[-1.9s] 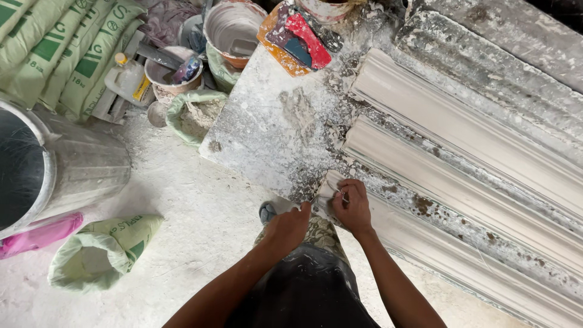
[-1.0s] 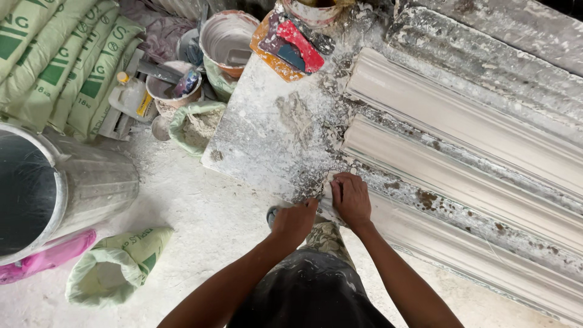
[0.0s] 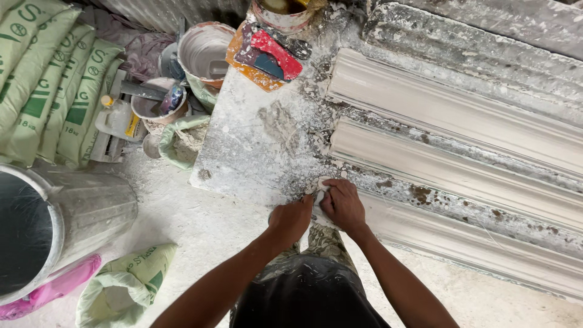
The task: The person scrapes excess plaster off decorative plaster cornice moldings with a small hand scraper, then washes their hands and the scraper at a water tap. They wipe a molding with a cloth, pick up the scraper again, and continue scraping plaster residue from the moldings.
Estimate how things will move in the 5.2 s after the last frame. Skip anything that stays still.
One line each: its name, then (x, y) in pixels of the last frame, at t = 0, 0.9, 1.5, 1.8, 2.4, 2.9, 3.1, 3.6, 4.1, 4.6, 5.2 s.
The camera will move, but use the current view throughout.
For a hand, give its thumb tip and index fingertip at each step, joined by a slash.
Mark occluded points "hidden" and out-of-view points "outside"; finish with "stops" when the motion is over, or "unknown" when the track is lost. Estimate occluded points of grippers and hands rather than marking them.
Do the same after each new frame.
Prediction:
small metal scraper with purple handle: (313, 197) (308, 189) (277, 196) (310, 169) (321, 161) (329, 150) (329, 151) (329, 152) (334, 149) (329, 150) (332, 146)
left hand: (303, 214)/(302, 206) (298, 199)/(298, 198) (296, 190)/(295, 184) (312, 178)/(309, 164) (317, 180)/(315, 162) (330, 163)/(326, 154) (330, 154)/(327, 155) (319, 174)/(318, 157) (328, 158)/(326, 155) (321, 163)/(320, 152) (324, 156)/(323, 145)
right hand: (327, 196)/(330, 195) (324, 192)/(328, 191) (331, 144)/(328, 138) (310, 142)/(315, 144) (331, 127)/(332, 136) (342, 129)/(353, 113) (342, 131)/(345, 121) (342, 135)/(346, 132) stops

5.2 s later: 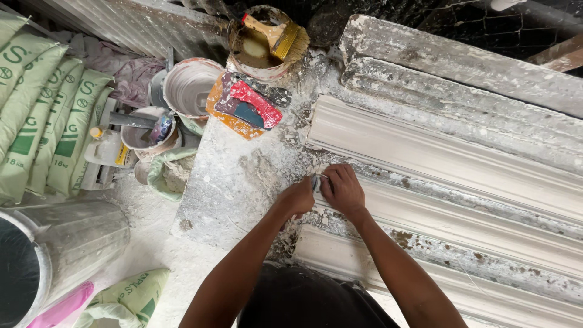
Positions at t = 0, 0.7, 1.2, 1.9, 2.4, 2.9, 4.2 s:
small metal scraper with purple handle: (314, 185) (312, 188) (307, 203) (294, 203) (284, 203) (324, 204) (338, 182)
left hand: (306, 196)/(306, 182) (304, 201)/(303, 197) (322, 194)/(314, 191) (329, 187)/(322, 183) (285, 214)/(282, 198) (327, 212)/(327, 219) (317, 195)/(318, 177)
right hand: (324, 178)/(326, 175) (329, 187)/(331, 188) (329, 189)/(331, 187) (333, 185)/(333, 182) (358, 191)/(356, 190) (349, 229)/(349, 220) (351, 191)/(342, 177)

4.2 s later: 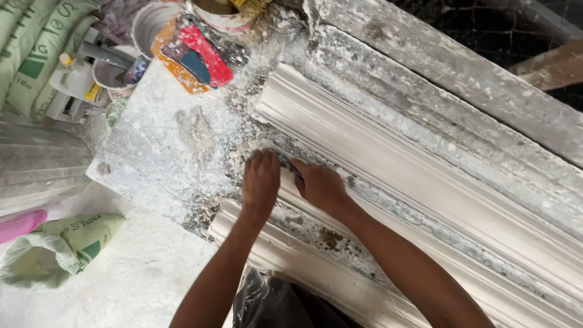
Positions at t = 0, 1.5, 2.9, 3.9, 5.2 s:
small metal scraper with purple handle: (285, 164) (303, 174) (420, 230) (534, 297) outside
left hand: (265, 173)/(270, 155) (288, 174)/(299, 166) (411, 222)/(415, 221) (526, 287)/(528, 285) outside
right hand: (296, 176)/(292, 159) (369, 262)/(383, 256) (361, 258)/(384, 251) outside outside

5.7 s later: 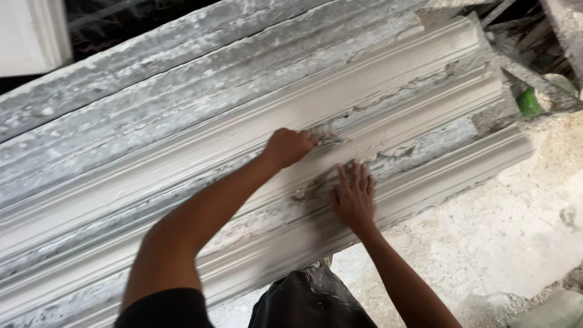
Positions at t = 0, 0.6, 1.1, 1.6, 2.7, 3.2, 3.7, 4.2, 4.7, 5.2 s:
small metal scraper with purple handle: (315, 138) (351, 132) (386, 113) (430, 93) (476, 129) (498, 122) (485, 117) (486, 109) (486, 98) (477, 89)
left hand: (304, 144)/(310, 138) (336, 135)/(342, 129) (374, 116)/(381, 107) (418, 95)/(417, 92) (449, 147)/(448, 145) (423, 113)/(410, 95) (416, 117)/(402, 101) (416, 119)/(402, 102) (416, 117)/(400, 102) (420, 114)/(404, 99)
right hand: (333, 187)/(341, 164) (433, 144)/(442, 123) (457, 126)/(462, 103) (450, 127)/(457, 104) (477, 147)/(463, 143) (507, 129)/(498, 122) (499, 124)/(489, 118) (499, 113)/(489, 110) (498, 100)/(487, 101) (487, 94)/(486, 102)

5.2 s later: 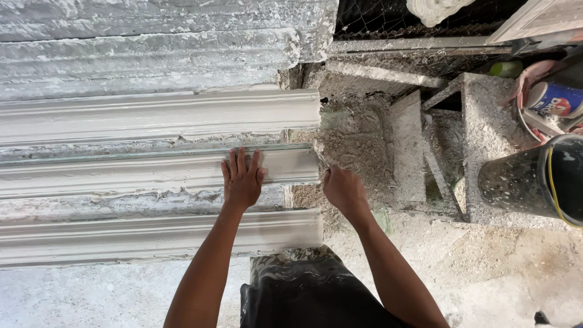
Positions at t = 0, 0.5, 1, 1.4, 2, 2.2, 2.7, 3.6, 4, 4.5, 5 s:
small metal scraper with purple handle: (325, 164) (347, 157) (353, 220) (338, 249) (340, 253) (345, 268) (339, 261) (341, 237) (337, 229) (332, 207) (345, 195)
left hand: (262, 168)/(257, 148) (263, 166)/(257, 146) (264, 169)/(259, 149) (271, 173)/(262, 152) (280, 202)/(277, 186) (278, 203)/(274, 187) (277, 204)/(273, 188) (279, 204)/(275, 189) (279, 205)/(276, 189) (276, 204)/(270, 188) (279, 200)/(273, 184)
right hand: (328, 172)/(332, 179) (350, 165)/(354, 174) (358, 228)/(356, 221) (343, 260)/(344, 249) (346, 268)/(346, 257) (348, 277)/(348, 265) (344, 274)/(345, 262) (344, 247)/(344, 239) (343, 237)/(343, 230) (333, 219)/(336, 209) (349, 201)/(353, 194)

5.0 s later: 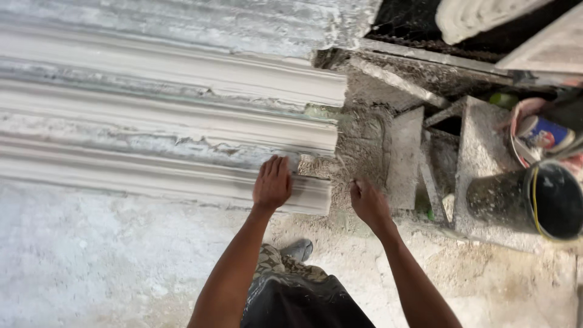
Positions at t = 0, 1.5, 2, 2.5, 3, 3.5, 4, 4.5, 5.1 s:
small metal scraper with purple handle: (350, 178) outside outside outside outside outside outside outside outside
left hand: (289, 170)/(286, 154) outside outside outside outside outside outside outside outside
right hand: (353, 183)/(356, 179) outside outside outside outside outside outside outside outside

